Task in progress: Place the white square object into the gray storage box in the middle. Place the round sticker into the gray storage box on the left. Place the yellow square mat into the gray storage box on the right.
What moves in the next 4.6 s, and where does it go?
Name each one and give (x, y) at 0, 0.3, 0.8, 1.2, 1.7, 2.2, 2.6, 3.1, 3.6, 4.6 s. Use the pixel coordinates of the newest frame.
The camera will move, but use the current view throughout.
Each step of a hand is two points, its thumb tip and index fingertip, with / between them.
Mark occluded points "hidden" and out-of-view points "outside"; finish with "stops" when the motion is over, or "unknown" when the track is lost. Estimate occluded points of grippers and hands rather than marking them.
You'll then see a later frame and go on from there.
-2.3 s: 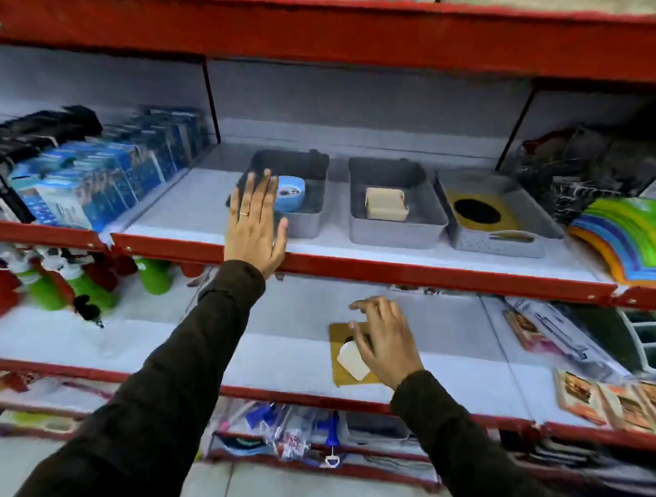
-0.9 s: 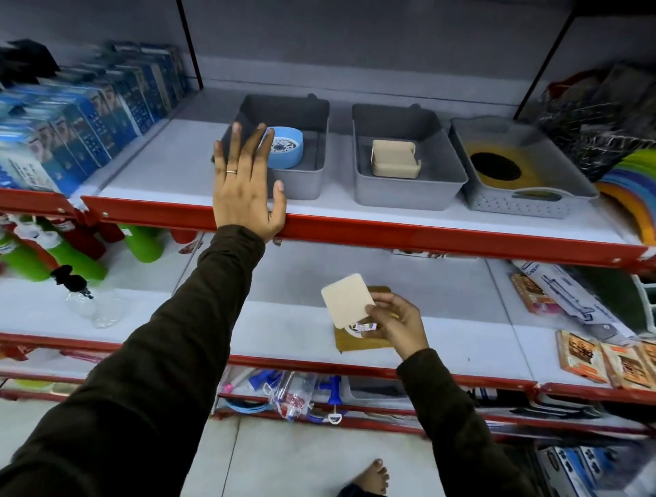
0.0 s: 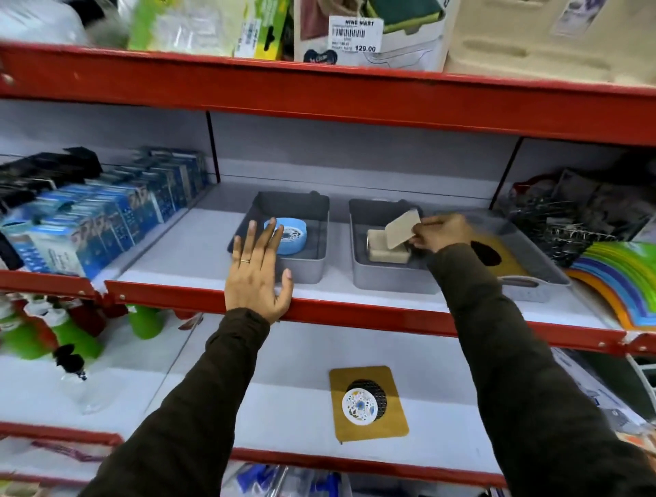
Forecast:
white square coaster: (402, 229) (389, 240) stops
round patterned sticker: (360, 407) (360, 407) (360, 407) (357, 404) (356, 408) (373, 325) (357, 280) (289, 227) (285, 232) (285, 232)
yellow square mat with black mesh: (368, 403) (368, 403) (368, 403) (368, 403) (368, 403) (368, 403) (368, 403) (368, 403) (368, 403) (382, 413)
left hand: (287, 272)/(274, 230) (288, 273)/(275, 231) (285, 272)/(274, 230) (288, 268)/(274, 228) (287, 269)/(275, 227) (287, 271)/(270, 228) (287, 272)/(269, 228) (287, 272)/(268, 228) (302, 304)/(307, 272) (348, 438)/(346, 426)
right hand: (412, 230)/(416, 226) (397, 241)/(410, 240) (379, 308)/(386, 323) (351, 406)/(369, 397) (366, 409)/(369, 400) (393, 342)/(401, 327) (378, 296)/(385, 282) (304, 221)/(302, 220) (356, 286)/(348, 271) (422, 451)/(421, 428)

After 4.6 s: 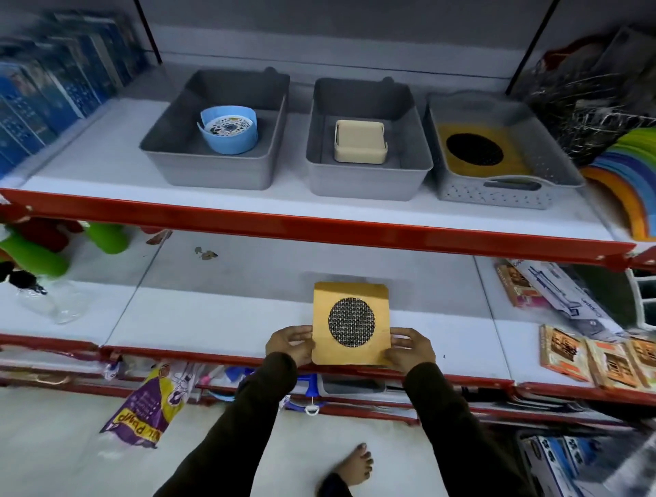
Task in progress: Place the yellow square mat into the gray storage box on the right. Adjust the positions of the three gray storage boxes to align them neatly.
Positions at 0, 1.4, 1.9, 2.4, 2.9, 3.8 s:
yellow square mat with black mesh: (352, 323) (512, 123) (491, 139) (476, 149) stops
left hand: (313, 346)/(312, 335) (465, 132)/(435, 98) (456, 130)/(444, 121) (429, 116)/(434, 97) (250, 104)/(251, 91) (186, 83)/(211, 102)
right hand: (386, 357)/(388, 337) (597, 164)/(595, 141) (556, 149)/(554, 144) (504, 127)/(503, 109) (317, 96)/(307, 73) (235, 81)/(221, 84)

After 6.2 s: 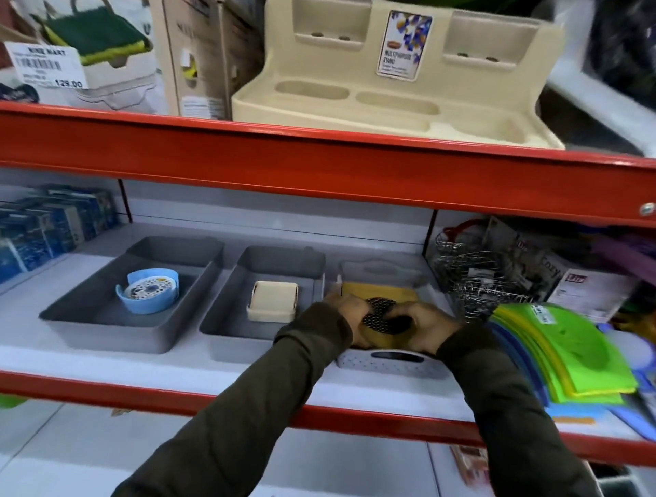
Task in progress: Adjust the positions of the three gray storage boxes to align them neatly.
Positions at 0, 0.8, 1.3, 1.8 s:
gray storage box: (266, 302) (262, 303) (258, 337) (251, 340)
gray perforated storage box with handles: (391, 315) (393, 316) (384, 352) (373, 372)
left hand: (378, 339)/(369, 322) (339, 298)/(326, 295) (307, 380)/(295, 402) (130, 359)/(137, 331)
right hand: (378, 329)/(372, 318) (374, 334)/(366, 329) (362, 394)/(345, 380) (249, 400)/(237, 371)

